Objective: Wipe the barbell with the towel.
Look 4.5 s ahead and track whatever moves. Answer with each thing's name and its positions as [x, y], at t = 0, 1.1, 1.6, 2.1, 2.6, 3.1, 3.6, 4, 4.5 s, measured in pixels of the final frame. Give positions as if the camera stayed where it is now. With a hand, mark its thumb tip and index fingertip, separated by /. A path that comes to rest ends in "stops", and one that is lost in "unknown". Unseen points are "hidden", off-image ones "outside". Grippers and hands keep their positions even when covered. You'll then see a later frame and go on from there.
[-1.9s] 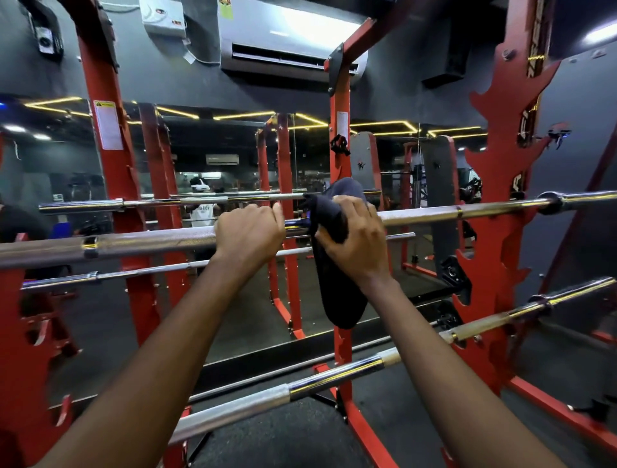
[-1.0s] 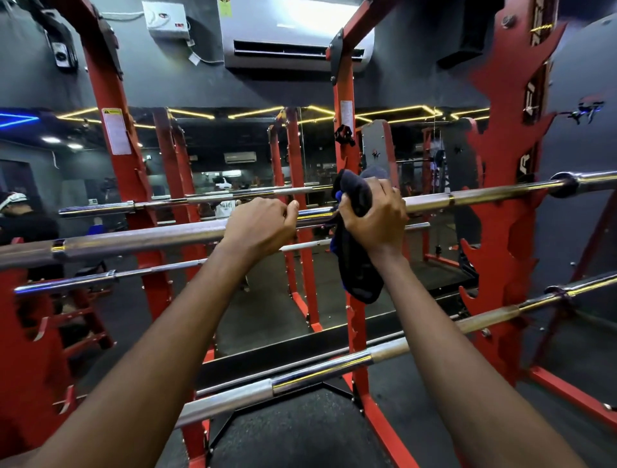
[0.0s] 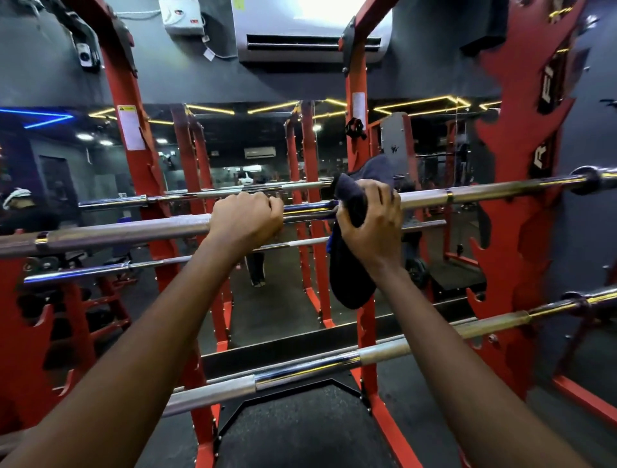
dark grey and blue towel: [355, 232] hidden [417, 235] [441, 222] [474, 221] [490, 221] [499, 219] [511, 219] [518, 223]
left hand: [272, 198]/[261, 223] [303, 188]/[289, 219] [362, 181]/[352, 197] [390, 181]/[371, 205] [393, 184]/[379, 201] [424, 178]/[396, 205] [420, 179]/[392, 206] [426, 180]/[393, 203] [461, 188]/[442, 190]

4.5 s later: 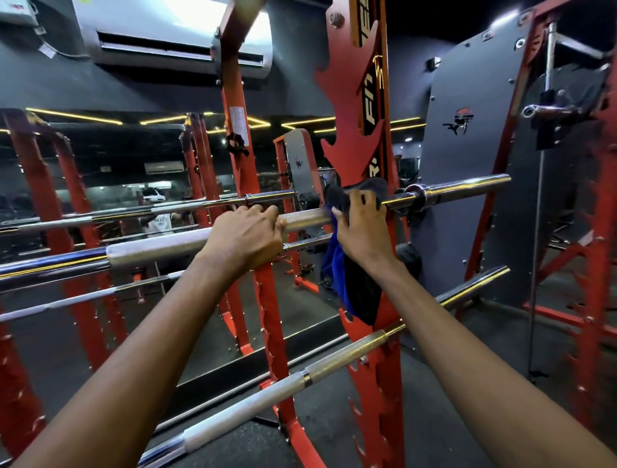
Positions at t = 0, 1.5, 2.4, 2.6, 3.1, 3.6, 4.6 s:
dark grey and blue towel: [353, 247] [411, 214] [435, 218] [436, 217] [441, 216] [449, 212] [449, 231]
left hand: [285, 216]/[273, 218] [361, 192]/[352, 218] [412, 198]/[403, 198] [409, 199]/[403, 194] [422, 185]/[411, 179] [429, 180]/[417, 191] [427, 181]/[422, 194]
right hand: [339, 209]/[349, 195] [404, 205]/[419, 183] [431, 190]/[438, 174] [433, 190]/[440, 172] [435, 192]/[437, 185] [447, 187]/[450, 181] [465, 198]/[458, 201]

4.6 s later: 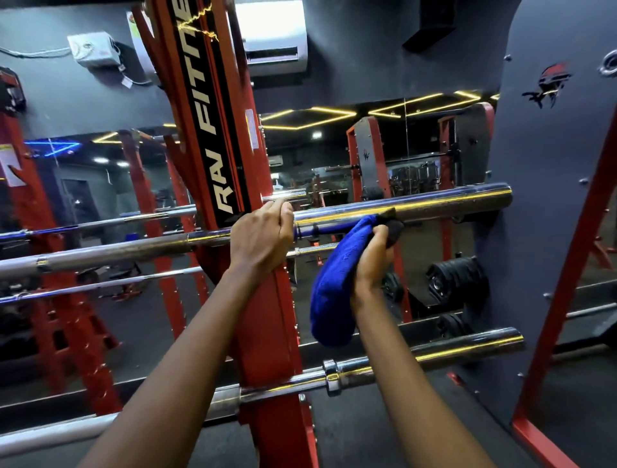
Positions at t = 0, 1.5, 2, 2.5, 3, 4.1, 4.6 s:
dark grey and blue towel: [343, 275] [431, 241] [437, 242] [458, 234] [488, 231] [464, 273] [562, 274]
left hand: [284, 205]/[283, 222] [333, 190]/[321, 216] [343, 201]/[336, 225] [395, 182]/[383, 209] [409, 183]/[397, 208] [426, 186]/[412, 210] [504, 248]/[504, 238]
right hand: [373, 227]/[369, 230] [417, 197]/[431, 192] [426, 201]/[439, 196] [441, 207]/[448, 190] [469, 199]/[475, 185] [471, 212]/[465, 227] [528, 214]/[546, 229]

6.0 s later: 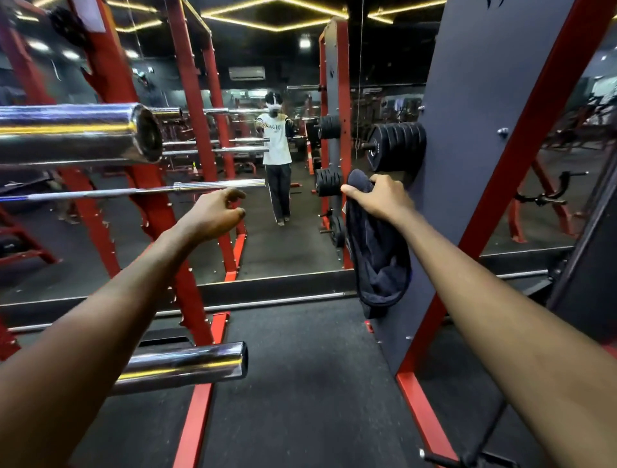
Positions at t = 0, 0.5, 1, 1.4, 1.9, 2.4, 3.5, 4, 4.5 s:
dark grey and blue towel: [378, 243] [350, 214] [315, 199] [292, 186] [269, 177] [260, 190] [229, 189] [239, 188] [244, 188]
left hand: [241, 211]/[244, 196] [236, 197]/[236, 186] [226, 185]/[225, 177] [219, 175]/[218, 167] [219, 168]/[213, 164] [214, 177]/[211, 176] [207, 179]/[201, 189] stops
right hand: [341, 185]/[364, 192] [318, 171]/[336, 175] [287, 163]/[301, 166] [266, 153]/[280, 159] [250, 151]/[261, 151] [241, 173]/[251, 170] [223, 180]/[227, 178] [232, 178]/[238, 176] [241, 178]/[248, 175]

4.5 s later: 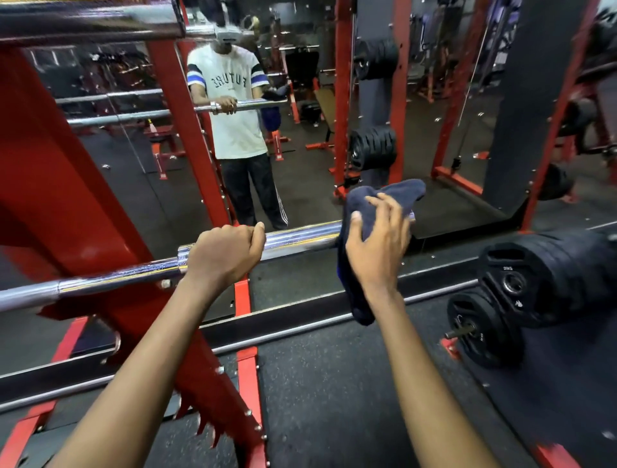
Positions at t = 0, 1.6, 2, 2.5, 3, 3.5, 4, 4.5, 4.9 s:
dark grey and blue towel: [368, 241] [361, 259] [356, 254] [296, 269] [268, 265] [234, 300] [268, 333] [317, 282] [289, 266]
left hand: [260, 226]/[244, 247] [253, 227]/[240, 250] [232, 226]/[222, 247] [214, 234]/[206, 255] [198, 236]/[197, 256] [197, 236]/[196, 257] [198, 238]/[194, 258] [197, 237]/[194, 260] [183, 236]/[184, 253]
right hand: [358, 215]/[371, 203] [357, 235]/[376, 231] [346, 214]/[358, 208] [282, 228]/[297, 211] [257, 267]/[270, 239] [291, 260]/[269, 251] [284, 270]/[275, 261] [305, 235]/[328, 226] [277, 231]/[288, 219]

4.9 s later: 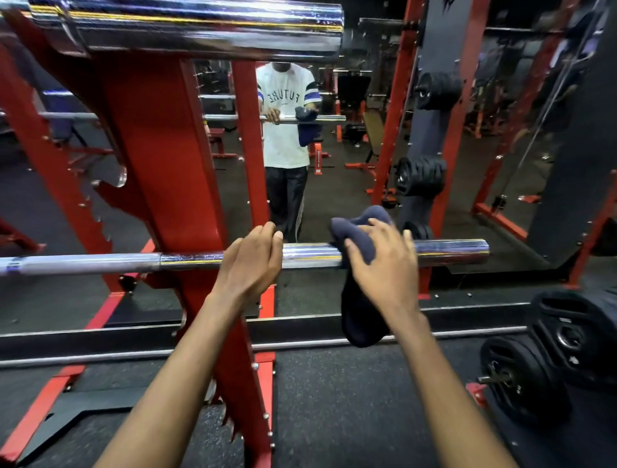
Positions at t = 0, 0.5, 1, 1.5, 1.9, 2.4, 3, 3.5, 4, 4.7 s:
dark grey and blue towel: [362, 275] [286, 276] [271, 270] [249, 275] [202, 284] [187, 296] [168, 302] [154, 307] [97, 300] [49, 309]
left hand: [273, 231]/[269, 247] [239, 252]/[235, 256] [201, 246]/[190, 257] [161, 254]/[167, 252] [125, 246]/[122, 261] [109, 242]/[94, 268] [107, 238]/[94, 262] [55, 242]/[42, 272] [52, 241]/[46, 264] outside
right hand: [358, 241]/[366, 231] [261, 260]/[273, 239] [241, 279]/[247, 249] [216, 280]/[222, 253] [171, 274]/[192, 253] [163, 274]/[180, 253] [170, 268]/[179, 255] [145, 264]/[153, 255] [78, 268]/[92, 256] [69, 236]/[66, 227]

